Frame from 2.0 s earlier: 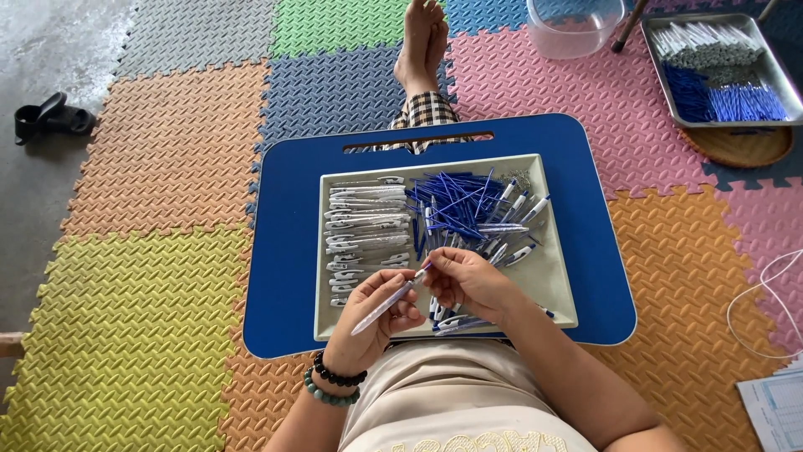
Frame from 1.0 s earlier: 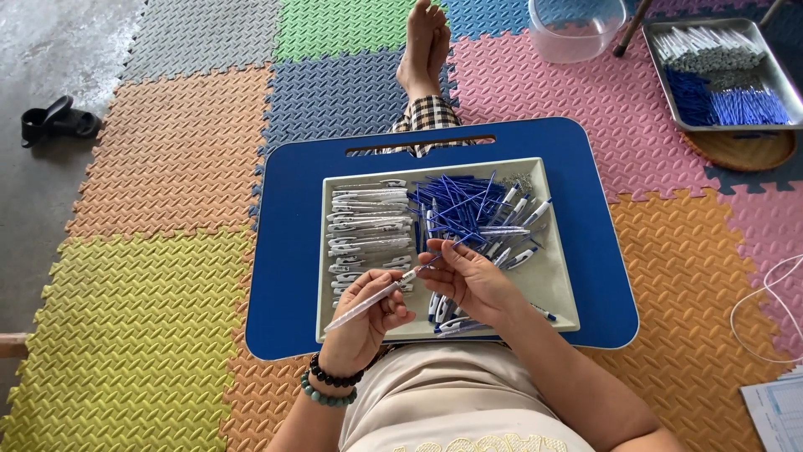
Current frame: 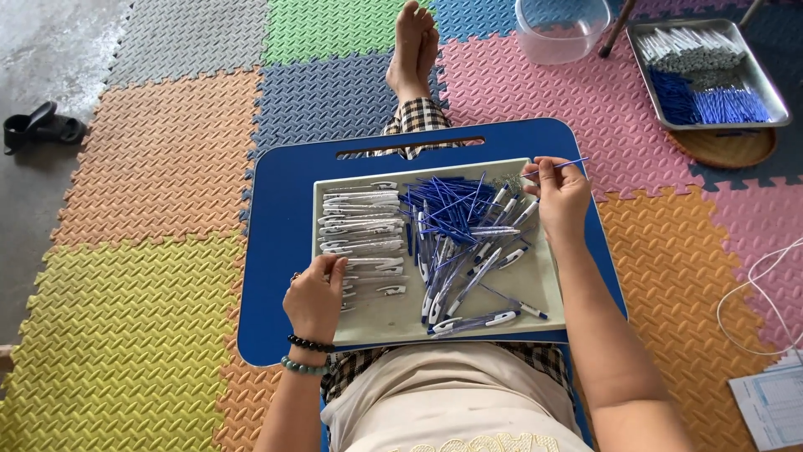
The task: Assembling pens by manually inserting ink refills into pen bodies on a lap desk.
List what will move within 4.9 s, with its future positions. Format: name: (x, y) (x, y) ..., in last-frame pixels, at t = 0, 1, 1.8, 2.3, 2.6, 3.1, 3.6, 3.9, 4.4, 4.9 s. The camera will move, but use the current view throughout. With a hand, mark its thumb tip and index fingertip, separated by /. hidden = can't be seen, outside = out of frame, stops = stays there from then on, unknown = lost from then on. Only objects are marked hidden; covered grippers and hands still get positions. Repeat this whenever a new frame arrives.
thin blue ink refill: (555, 167) (541, 229) (498, 253) (479, 294) (486, 303) (487, 310) (477, 319) (503, 269) (499, 213) (470, 206)
clear and white pen barrel: (489, 231) (506, 233) (412, 290) (421, 294) (426, 291) (427, 292) (424, 286) (430, 303) (434, 321) (416, 312)
blue refill with plug: hidden hidden hidden hidden hidden hidden hidden (423, 234) (450, 247) hidden
left hand: (343, 261)/(335, 263) (395, 286)/(394, 277) (407, 288)/(407, 253) (420, 300)/(424, 266) (427, 302)/(430, 265) (427, 304)/(430, 265) (427, 300)/(426, 261) (426, 300)/(431, 264) (433, 320)/(445, 294) (413, 304)/(415, 263)
right hand: (546, 159)/(536, 160) (516, 237)/(517, 230) (491, 260)/(460, 279) (433, 303)/(441, 292) (435, 301)/(448, 294) (435, 304)/(450, 300) (428, 298)/(443, 296) (458, 276)/(463, 261) (461, 213)/(448, 223) (442, 216)/(446, 212)

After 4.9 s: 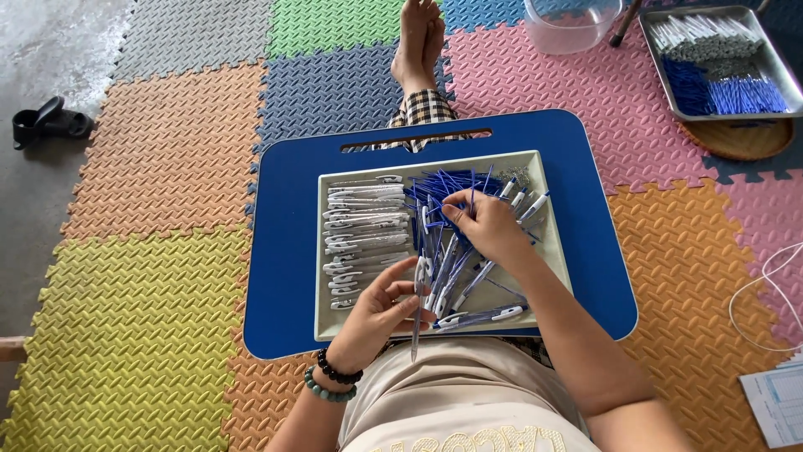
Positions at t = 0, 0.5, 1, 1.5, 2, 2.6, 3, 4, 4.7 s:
thin blue ink refill: (472, 201) (443, 248) (451, 245) (455, 256) (461, 265) (456, 271) (456, 275) hidden hidden
clear and white pen barrel: (418, 308) (386, 299) (355, 267) (352, 261) (348, 254) (358, 254) (349, 258) (364, 251) hidden
left hand: (415, 300)/(417, 259) (390, 277)/(409, 269) (367, 274)/(383, 255) (369, 272)/(383, 259) (366, 261)/(379, 250) (375, 264)/(387, 252) (369, 270)/(381, 257) (356, 256)/(360, 253) (429, 309)/(416, 302)
right hand: (444, 211)/(448, 206) (420, 251)/(408, 264) (423, 259)/(413, 261) (419, 286)/(416, 283) (427, 276)/(409, 267) (421, 277)/(397, 260) (420, 285)/(400, 274) (481, 197)/(482, 191) (466, 203)/(448, 190)

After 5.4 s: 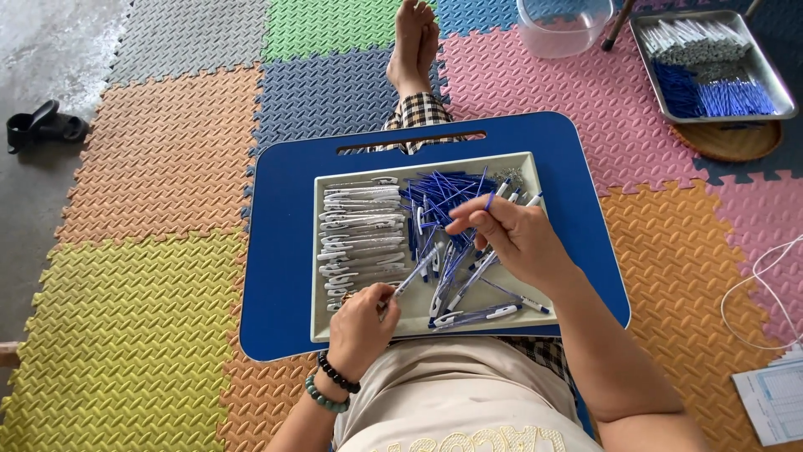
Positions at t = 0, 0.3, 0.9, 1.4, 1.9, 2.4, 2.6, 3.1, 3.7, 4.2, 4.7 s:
thin blue ink refill: (488, 206) (513, 182) (441, 258) (451, 263) (456, 281) (457, 285) (449, 296) (462, 245) (503, 198) (480, 198) (433, 240)
clear and white pen barrel: (414, 272) (386, 278) (398, 286) (410, 287) (409, 281) (412, 279) (410, 278) (409, 300) (409, 317) stops
blue refill with plug: hidden hidden hidden hidden hidden hidden hidden (411, 247) (443, 228) hidden hidden
left hand: (392, 304)/(390, 295) (377, 288)/(375, 270) (371, 256)/(379, 234) (392, 265)/(394, 233) (394, 266)/(396, 233) (399, 268)/(397, 237) (399, 266)/(397, 238) (401, 271)/(408, 254) (410, 289)/(420, 275) (401, 286)/(408, 257) (407, 281)/(414, 252)
right hand: (469, 217)/(456, 218) (495, 199)/(471, 204) (418, 276)/(417, 269) (412, 276)/(413, 269) (413, 283)/(419, 280) (415, 280)/(421, 279) (414, 282)/(419, 285) (421, 252)/(420, 249) (467, 188)/(458, 196) (454, 209)/(459, 220) (425, 247)/(417, 258)

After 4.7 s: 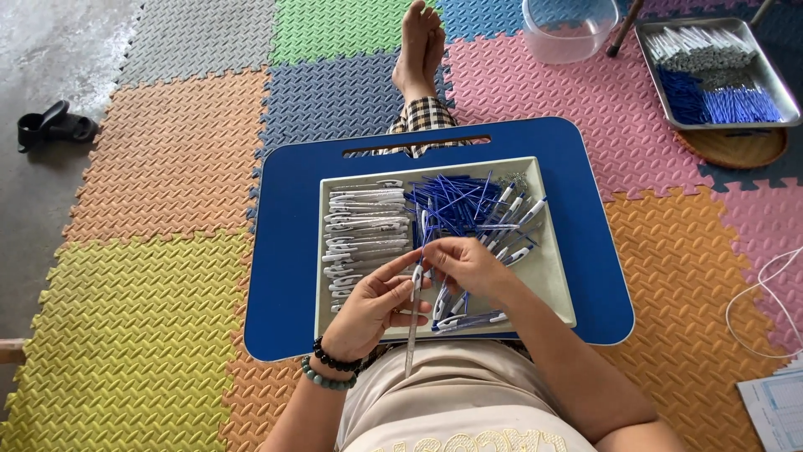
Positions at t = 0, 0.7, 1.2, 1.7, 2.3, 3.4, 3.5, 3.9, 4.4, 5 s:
thin blue ink refill: (437, 241) (430, 253) (429, 253) (425, 258) (395, 303) (516, 176) (522, 177) (500, 206) (488, 221) (471, 240)
clear and white pen barrel: (413, 319) (391, 275) (373, 273) (380, 284) (365, 232) hidden hidden hidden hidden hidden
clear and white pen barrel: hidden hidden hidden hidden hidden (450, 278) (451, 279) (446, 268) (406, 272) (398, 274)
left hand: (410, 282)/(418, 253) (390, 270)/(403, 270) (376, 275)/(391, 270) (380, 276)/(391, 276) (330, 235)/(324, 229) (440, 304)/(427, 296) (446, 309)/(432, 298) (431, 285)/(428, 286) (395, 290)/(393, 290) (401, 277)/(414, 259)
right hand: (429, 248)/(420, 259) (434, 248)/(429, 248) (431, 254)/(429, 250) (416, 276)/(418, 263) (393, 311)/(407, 304) (508, 178)/(500, 179) (510, 182)/(496, 189) (489, 219)/(486, 239) (445, 269)/(432, 252) (441, 257)/(436, 242)

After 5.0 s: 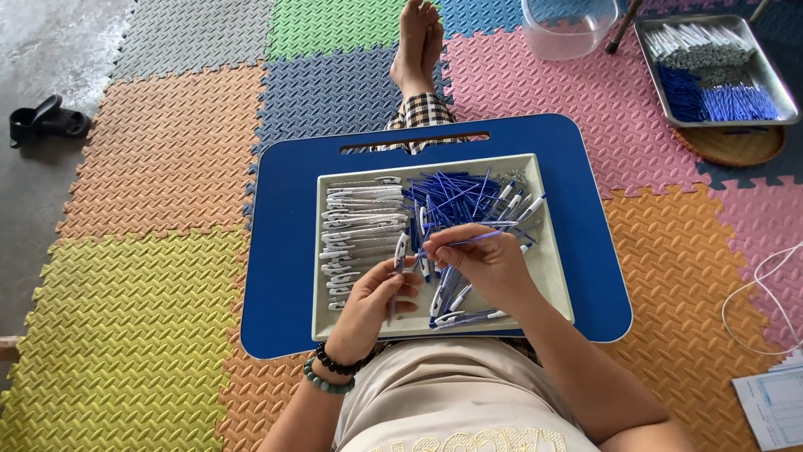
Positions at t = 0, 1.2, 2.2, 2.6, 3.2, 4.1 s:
thin blue ink refill: (469, 240) (477, 288) (483, 246) (474, 218) (462, 221) (458, 237)
clear and white pen barrel: (397, 274) (420, 284) (424, 296) (422, 304) (415, 304) (363, 268)
left hand: (399, 276)/(412, 258) (426, 294)/(421, 265) (429, 299)/(426, 271) (430, 309)/(430, 286) (421, 300)/(409, 255) (369, 268)/(384, 255)
right hand: (439, 256)/(434, 242) (423, 282)/(435, 282) (435, 245)/(435, 242) (438, 224)/(433, 230) (436, 228)/(436, 247) (439, 234)/(423, 236)

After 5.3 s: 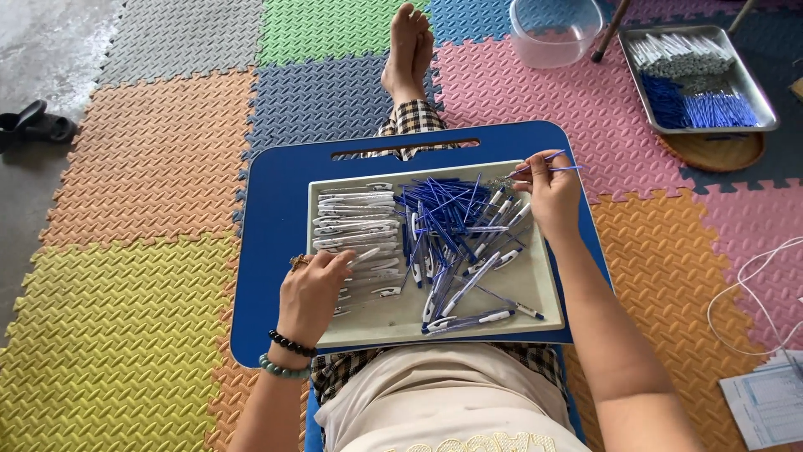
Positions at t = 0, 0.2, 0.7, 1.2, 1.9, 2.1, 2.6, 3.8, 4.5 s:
thin blue ink refill: (552, 168) (545, 168) (527, 167) (500, 222) (513, 211) (494, 230) (461, 274) (476, 252) (479, 226)
clear and white pen barrel: (437, 291) (437, 291) (437, 291) (442, 287) (376, 284) (390, 284) (410, 285) (412, 300) (410, 316)
blue refill with plug: hidden hidden hidden hidden hidden hidden hidden (409, 246) (428, 249)
left hand: (350, 268)/(353, 258) (351, 262)/(356, 257) (367, 266)/(373, 255) (430, 319)/(421, 309) (360, 261)/(369, 248) (364, 256)/(377, 239) (388, 260)/(401, 240) (401, 264)/(410, 253) (417, 281)/(423, 275)
right hand: (538, 154)/(529, 162) (532, 154)/(526, 163) (499, 168)/(495, 180) (471, 216)/(468, 211) (488, 218)/(493, 216) (449, 255)/(458, 249) (418, 283)/(424, 275) (437, 258)/(431, 247) (439, 222)/(431, 223)

